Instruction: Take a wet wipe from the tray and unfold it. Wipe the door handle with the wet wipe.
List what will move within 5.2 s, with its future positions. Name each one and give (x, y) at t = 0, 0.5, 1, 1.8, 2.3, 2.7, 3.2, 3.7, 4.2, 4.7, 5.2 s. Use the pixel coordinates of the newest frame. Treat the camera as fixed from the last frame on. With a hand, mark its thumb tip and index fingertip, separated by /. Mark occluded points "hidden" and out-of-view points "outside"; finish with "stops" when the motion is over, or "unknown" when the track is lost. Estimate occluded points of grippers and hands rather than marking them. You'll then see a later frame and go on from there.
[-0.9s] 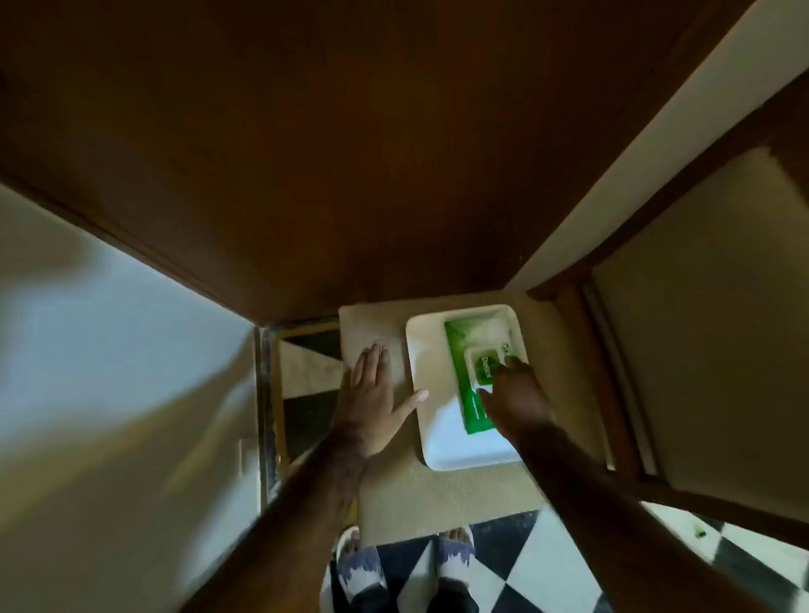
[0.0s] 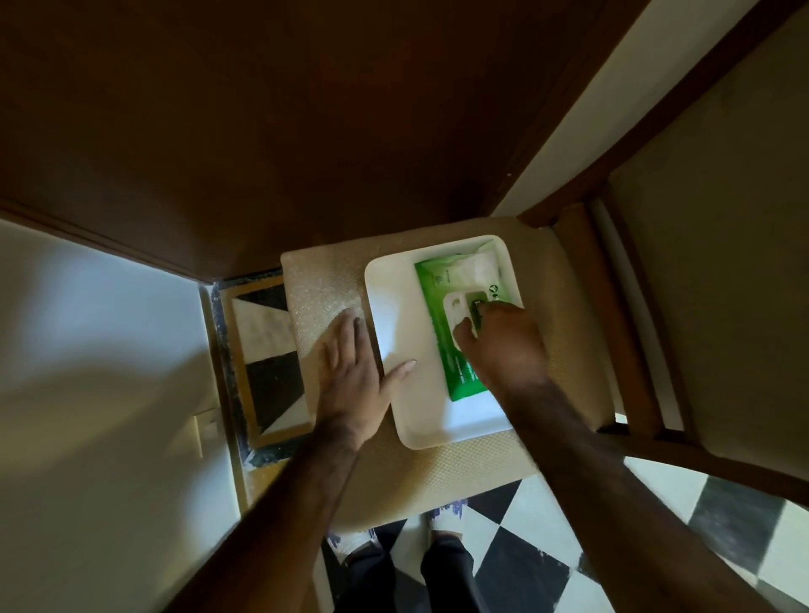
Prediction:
white wet wipe: hidden hidden (441, 318) (318, 330) hidden hidden hidden hidden hidden hidden hidden
green wet wipe pack with flip lid: (465, 322) (482, 325) (479, 329) (442, 447) stops
left hand: (412, 359)/(358, 315) (470, 332)/(464, 325) (438, 315)/(434, 312) (299, 343)/(316, 327) unknown
right hand: (465, 314)/(474, 323) (528, 306)/(515, 311) (486, 321)/(479, 318) (331, 344)/(329, 325) unknown

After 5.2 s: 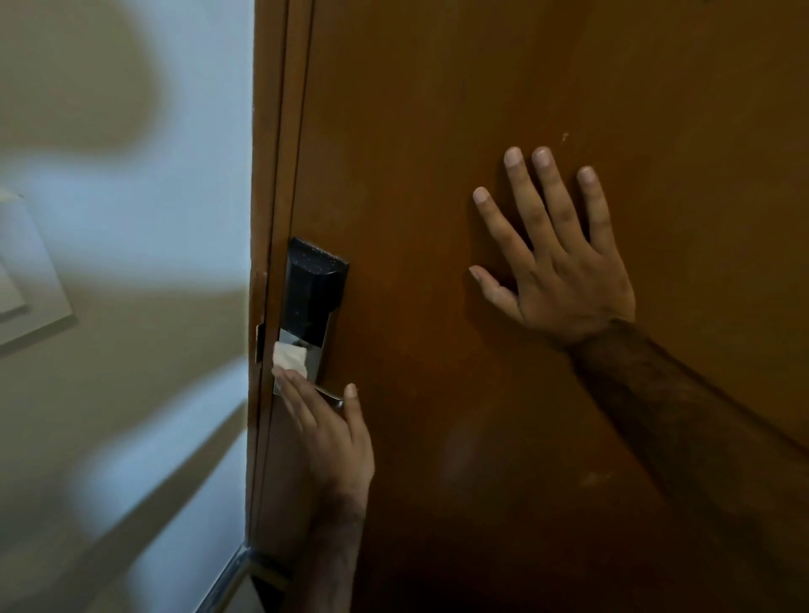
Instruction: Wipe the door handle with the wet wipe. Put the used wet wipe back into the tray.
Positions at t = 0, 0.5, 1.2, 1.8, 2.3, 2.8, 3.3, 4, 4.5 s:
white wet wipe: (291, 360) (316, 380) (298, 389) (289, 367) (294, 371) (329, 406) (365, 430) (395, 610) outside
left hand: (354, 388)/(293, 366) (367, 412)/(314, 378) (355, 419)/(316, 376) (350, 384)/(284, 367) (339, 379)/(280, 373) (335, 415)/(322, 401) (349, 439)/(350, 419) (389, 590)/(393, 581) outside
right hand: (482, 260)/(495, 177) (478, 268)/(492, 178) (479, 267)/(491, 178) (478, 267)/(493, 178) (482, 266)/(494, 177) (482, 265)/(496, 175) (408, 382)/(415, 358) (417, 582)/(410, 578) outside

